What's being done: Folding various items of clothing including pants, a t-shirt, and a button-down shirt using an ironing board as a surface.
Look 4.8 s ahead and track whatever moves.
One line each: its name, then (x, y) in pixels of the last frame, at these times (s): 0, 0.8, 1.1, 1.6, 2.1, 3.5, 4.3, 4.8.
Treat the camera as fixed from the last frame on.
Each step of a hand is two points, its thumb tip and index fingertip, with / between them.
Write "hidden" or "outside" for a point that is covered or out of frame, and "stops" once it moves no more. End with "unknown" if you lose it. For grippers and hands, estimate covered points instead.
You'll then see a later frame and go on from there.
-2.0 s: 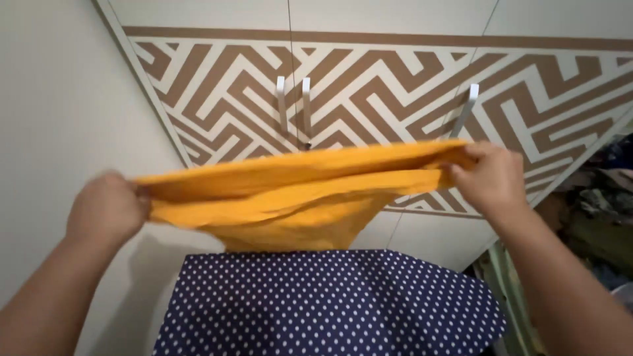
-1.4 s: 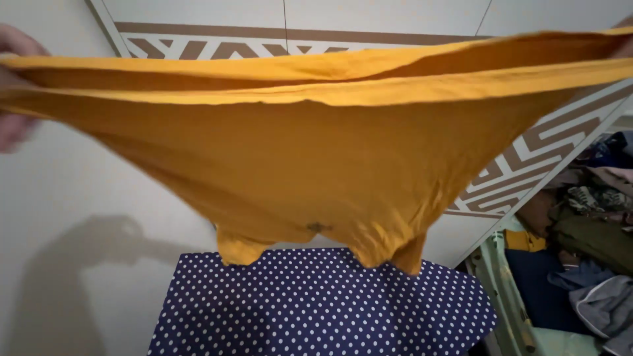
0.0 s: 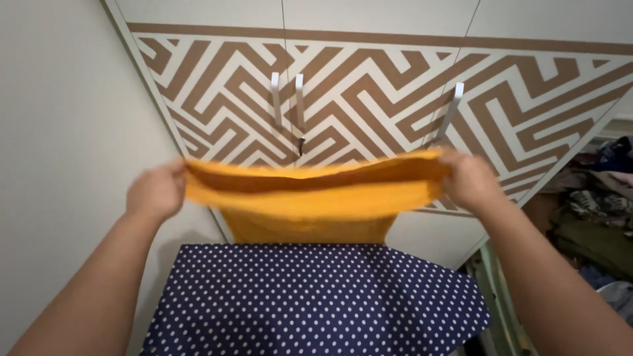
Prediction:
yellow printed t-shirt: (312, 203) (303, 191) (293, 194) (293, 188) (308, 282) (320, 151) (312, 297) (317, 286)
left hand: (178, 180)/(183, 172) (142, 171)/(157, 171) (128, 171)/(144, 163) (109, 166)/(121, 166) (189, 285)/(197, 283) (129, 107)/(140, 87) unknown
right hand: (450, 184)/(439, 162) (451, 165)/(439, 151) (435, 156)/(424, 143) (474, 154)/(460, 141) (432, 266)/(431, 248) (533, 71)/(525, 64) (456, 342)/(448, 338) (446, 282)/(447, 272)

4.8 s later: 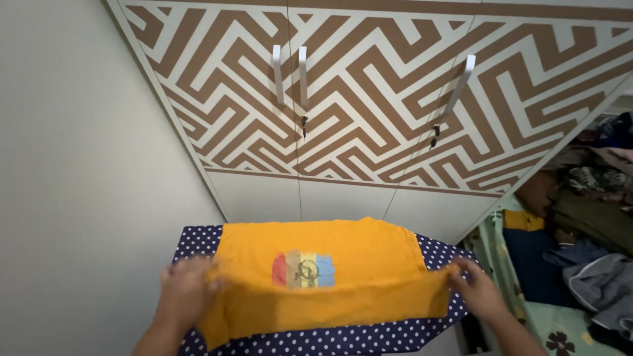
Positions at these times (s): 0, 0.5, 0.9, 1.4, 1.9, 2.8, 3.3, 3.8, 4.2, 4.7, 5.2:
yellow printed t-shirt: (321, 279) (315, 286) (314, 280) (319, 294) (314, 291) (316, 301) (315, 313) (310, 309) (307, 299) (311, 295) (312, 287)
left hand: (221, 282)/(214, 264) (209, 331)/(206, 333) (202, 312)/(206, 305) (216, 349)/(199, 347) (202, 351)/outside outside (238, 316)/(252, 284) (239, 295)/(245, 290) (246, 279)/(251, 245) (238, 300)/(233, 283) (204, 255)/(204, 251)
right hand: (453, 274)/(455, 264) (416, 315)/(433, 307) (424, 316)/(432, 318) (436, 335)/(436, 336) (431, 332)/(437, 339) (442, 341)/(449, 350) (403, 314)/(393, 292) (386, 307)/(382, 303) (392, 275)/(389, 253) (389, 313)/(401, 285) (276, 289)/(273, 268)

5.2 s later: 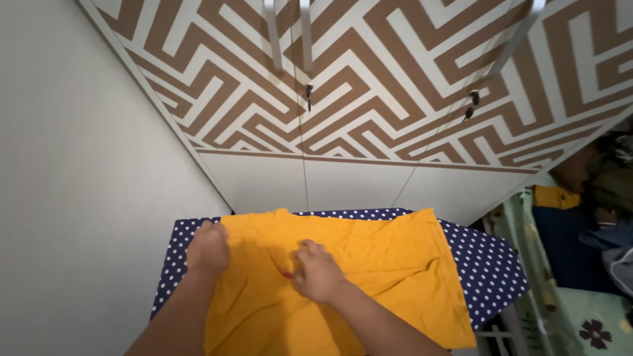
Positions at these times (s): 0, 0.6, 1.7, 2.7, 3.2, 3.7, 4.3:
yellow printed t-shirt: (336, 277) (333, 274) (331, 266) (339, 270) (335, 277) (329, 290) (330, 305)
left hand: (223, 238)/(223, 233) (224, 238)/(231, 234) (298, 237)/(294, 212) (255, 217)/(236, 216) (250, 217)/(247, 230) (219, 263)/(227, 243) (226, 311)/(234, 290)
right hand: (299, 278)/(295, 255) (258, 247)/(253, 235) (379, 241)/(385, 217) (432, 228)/(424, 224) (433, 226)/(428, 222) (449, 254)/(443, 255) (282, 316)/(292, 284)

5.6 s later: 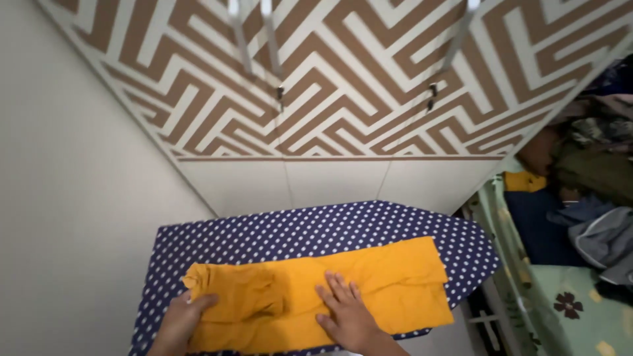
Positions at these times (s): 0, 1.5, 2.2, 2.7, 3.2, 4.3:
yellow printed t-shirt: (321, 295) (402, 300) (398, 296) (401, 291) (402, 288) (533, 342)
left hand: (214, 295)/(218, 292) (379, 309)/(368, 278) (376, 296)/(367, 272) (368, 300)/(359, 273) (367, 296)/(359, 277) (475, 311)/(473, 302)
right hand: (317, 315)/(320, 284) (434, 292)/(437, 268) (429, 295)/(441, 275) (422, 293)/(435, 267) (433, 304)/(440, 273) outside/(603, 354)

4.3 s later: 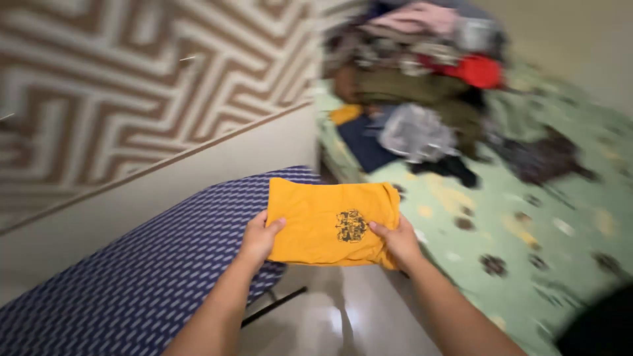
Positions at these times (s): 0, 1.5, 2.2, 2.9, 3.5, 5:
yellow printed t-shirt: (332, 223) outside hidden hidden hidden hidden
cream patterned button-down shirt: (430, 54) (430, 54) (430, 54) (408, 72) outside (315, 67)
left hand: (283, 220)/(284, 213) (562, 296)/(569, 280) (414, 139)/(414, 129) (385, 81)/(385, 73) (417, 62)/(415, 53) (252, 85)/(254, 62)
right hand: (373, 223)/(379, 208) outside (452, 166)/(455, 161) (422, 91)/(420, 81) outside (289, 122)/(281, 91)

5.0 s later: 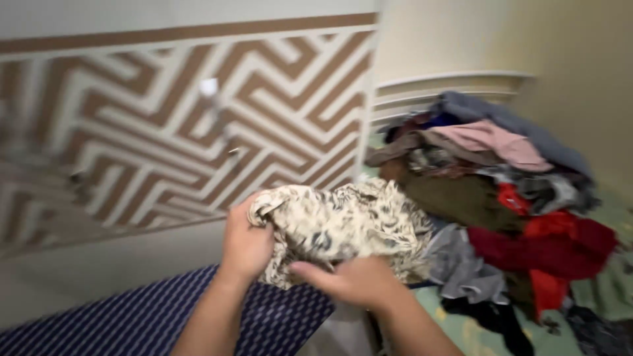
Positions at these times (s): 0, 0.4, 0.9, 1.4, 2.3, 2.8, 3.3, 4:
cream patterned button-down shirt: (341, 227) outside outside outside outside outside outside outside
left hand: (277, 218)/(285, 194) outside outside outside outside outside outside/(5, 341) outside
right hand: (303, 272)/(304, 230) outside/(192, 310) outside outside (171, 281)/(176, 275) (179, 291)/(178, 274) (202, 293)/(200, 282) (196, 292)/(199, 284)

